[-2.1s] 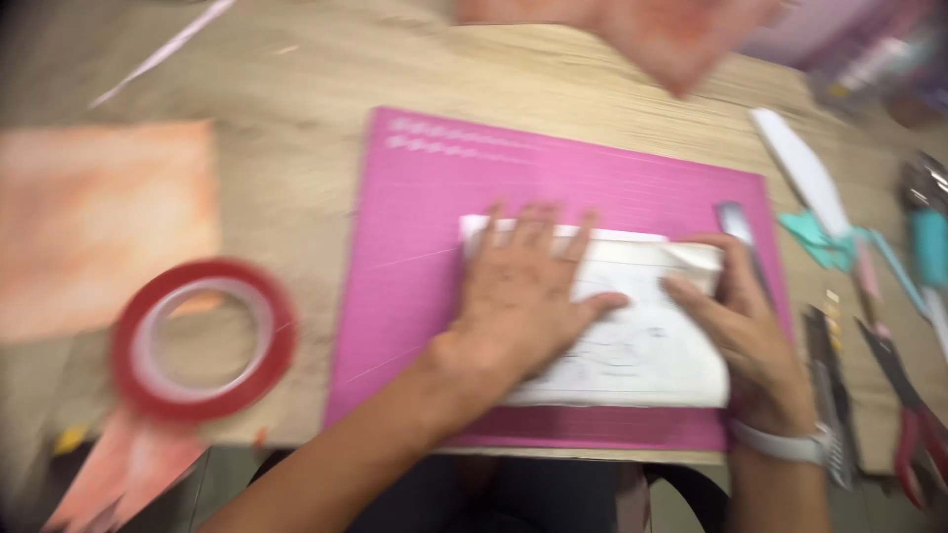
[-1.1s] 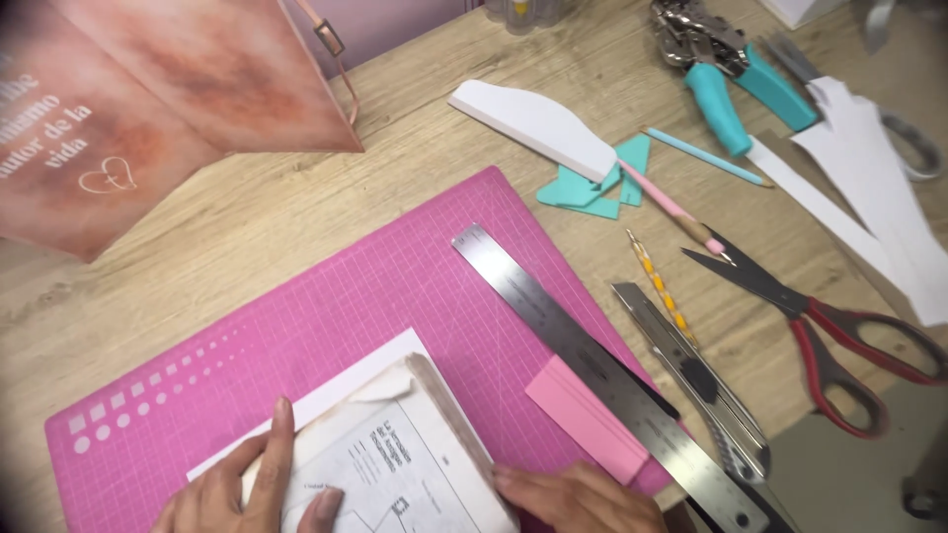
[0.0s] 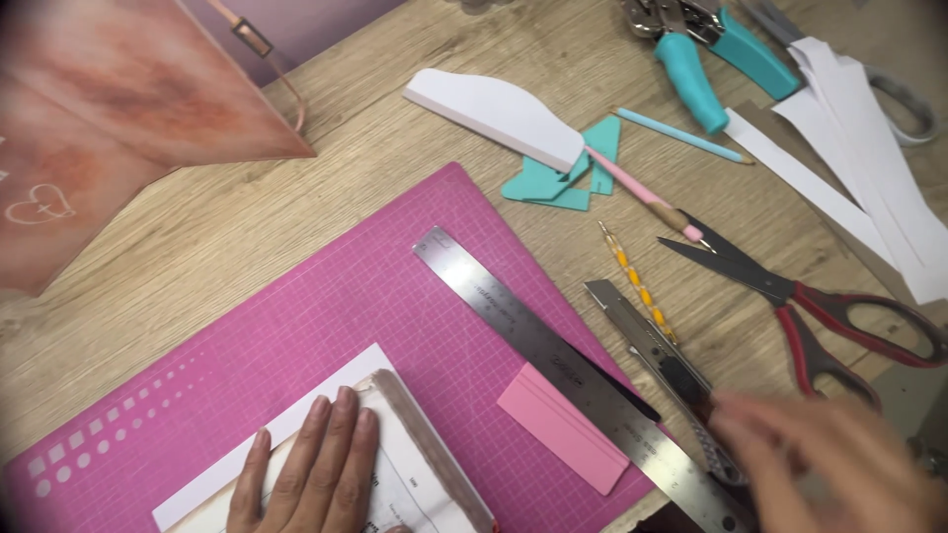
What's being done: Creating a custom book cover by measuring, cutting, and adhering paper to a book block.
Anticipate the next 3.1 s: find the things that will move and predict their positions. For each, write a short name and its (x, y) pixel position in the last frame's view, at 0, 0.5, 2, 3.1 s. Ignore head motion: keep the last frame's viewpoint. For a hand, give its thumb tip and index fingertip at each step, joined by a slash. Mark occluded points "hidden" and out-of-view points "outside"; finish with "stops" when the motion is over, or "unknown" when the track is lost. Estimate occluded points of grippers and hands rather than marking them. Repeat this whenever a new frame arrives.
thick coverless book: (348, 489) (349, 508) (335, 511) (336, 508)
light blue pencil: (684, 136) (663, 119) (454, 343) (503, 428)
left hand: (407, 531)/(368, 408) (419, 522)/(397, 470) (421, 503)/(399, 460) outside/(403, 448)
right hand: (727, 418)/(713, 404) (717, 146)/(727, 170) (424, 365)/(422, 364) (468, 443)/(458, 432)

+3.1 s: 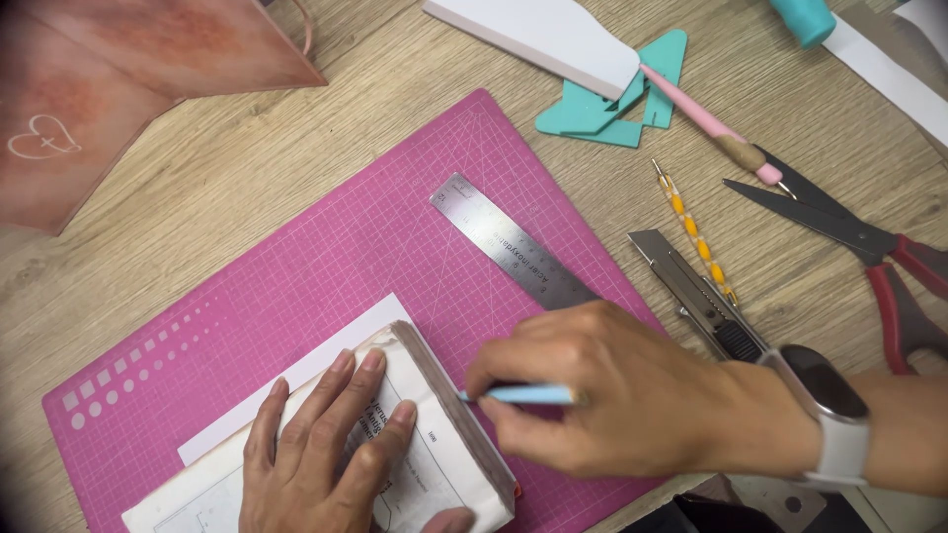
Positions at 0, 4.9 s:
right hand: (481, 410)/(470, 398) (191, 388)/(242, 409)

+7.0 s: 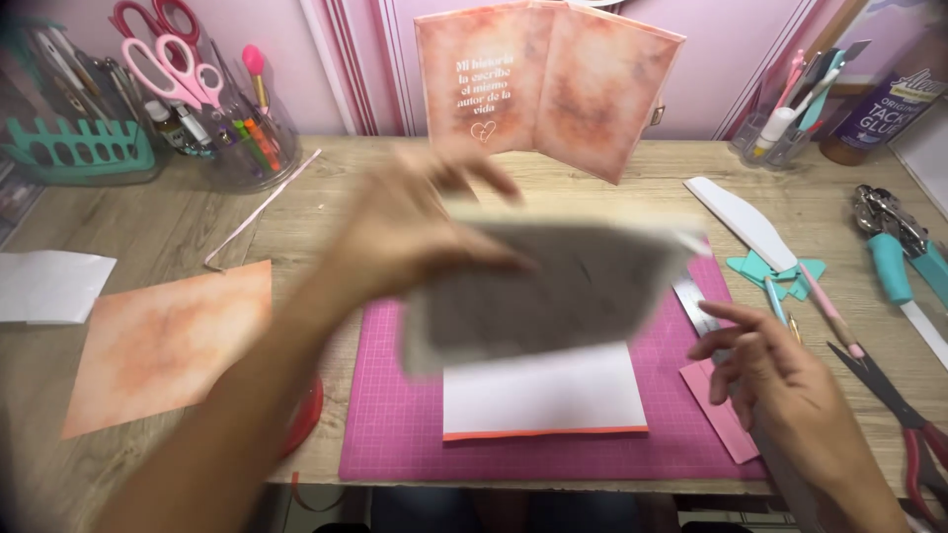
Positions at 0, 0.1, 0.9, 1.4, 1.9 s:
thick coverless book: (548, 292) (493, 196) (356, 275) (351, 289) (365, 269)
white sheet with red tape edge: (542, 382) (542, 382) (538, 375) (615, 390) (625, 401)
left hand: (527, 268)/(510, 201) (468, 200)/(452, 116) (393, 330)/(402, 310) (335, 260)/(330, 284) (348, 257)/(344, 260)
right hand: (745, 336)/(703, 312) (726, 357)/(698, 334) (610, 430)/(613, 419) (716, 435)/(702, 409) (736, 422)/(750, 391)

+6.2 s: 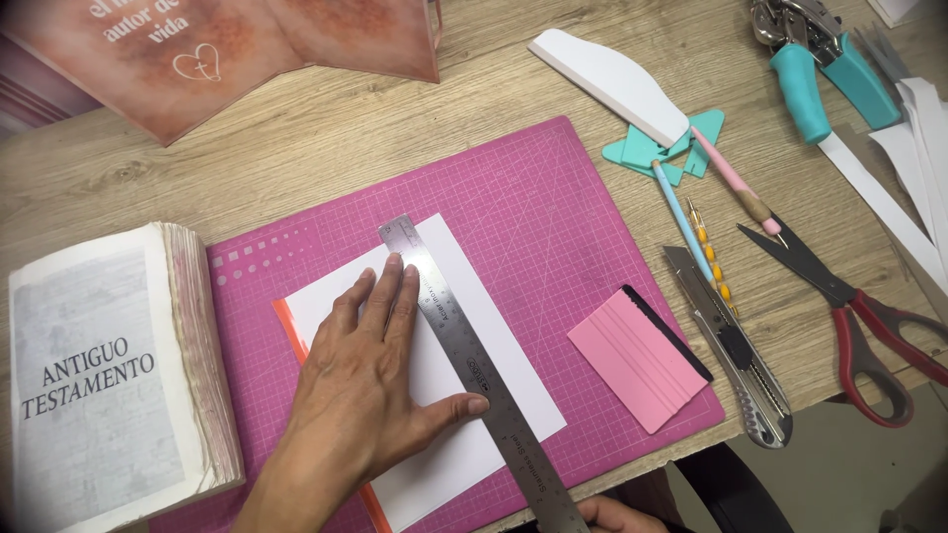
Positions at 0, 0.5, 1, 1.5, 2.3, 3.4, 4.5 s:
white sheet with red tape edge: (422, 378) (421, 373) (424, 376) (427, 378) (427, 372) (427, 374) (405, 397)
steel ruler: (477, 378) (479, 378) (487, 381) (494, 386) (498, 376) (499, 378) (487, 408)
metal utility knife: (729, 348) (729, 348) (729, 348) (741, 330) (647, 467) (644, 452) (447, 290)
left hand: (486, 404)/(408, 271) (490, 404)/(407, 274) (500, 401)/(420, 273) (519, 429)/(419, 268) (525, 425)/(423, 268) (523, 427)/(424, 268) (441, 412)/(417, 287)

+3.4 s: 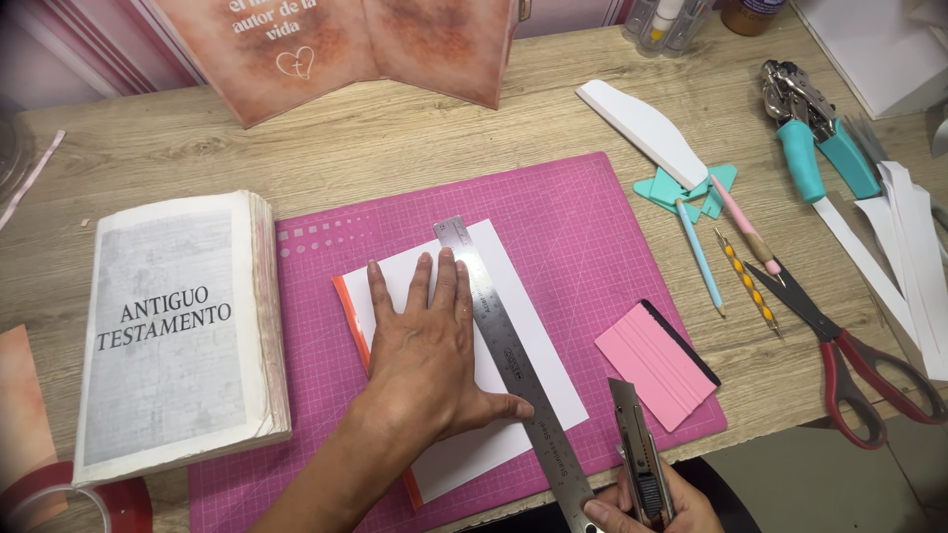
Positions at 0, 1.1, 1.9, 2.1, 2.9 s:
white sheet with red tape edge: (456, 358) (442, 371) (435, 365) (436, 362) (454, 362)
steel ruler: (515, 373) (516, 388) (517, 372) (528, 380) (640, 298)
metal utility knife: (640, 456) (491, 280) (615, 526) (692, 483) (767, 462)
left hand: (539, 416)/(464, 263) (475, 386)/(464, 274) (533, 422)/(469, 273) (538, 401)/(488, 268) (424, 312)/(374, 250)
right hand: (587, 509)/(626, 507) (487, 301)/(483, 248) outside/(640, 501) (639, 520)/(662, 505) (661, 472)/(706, 496)

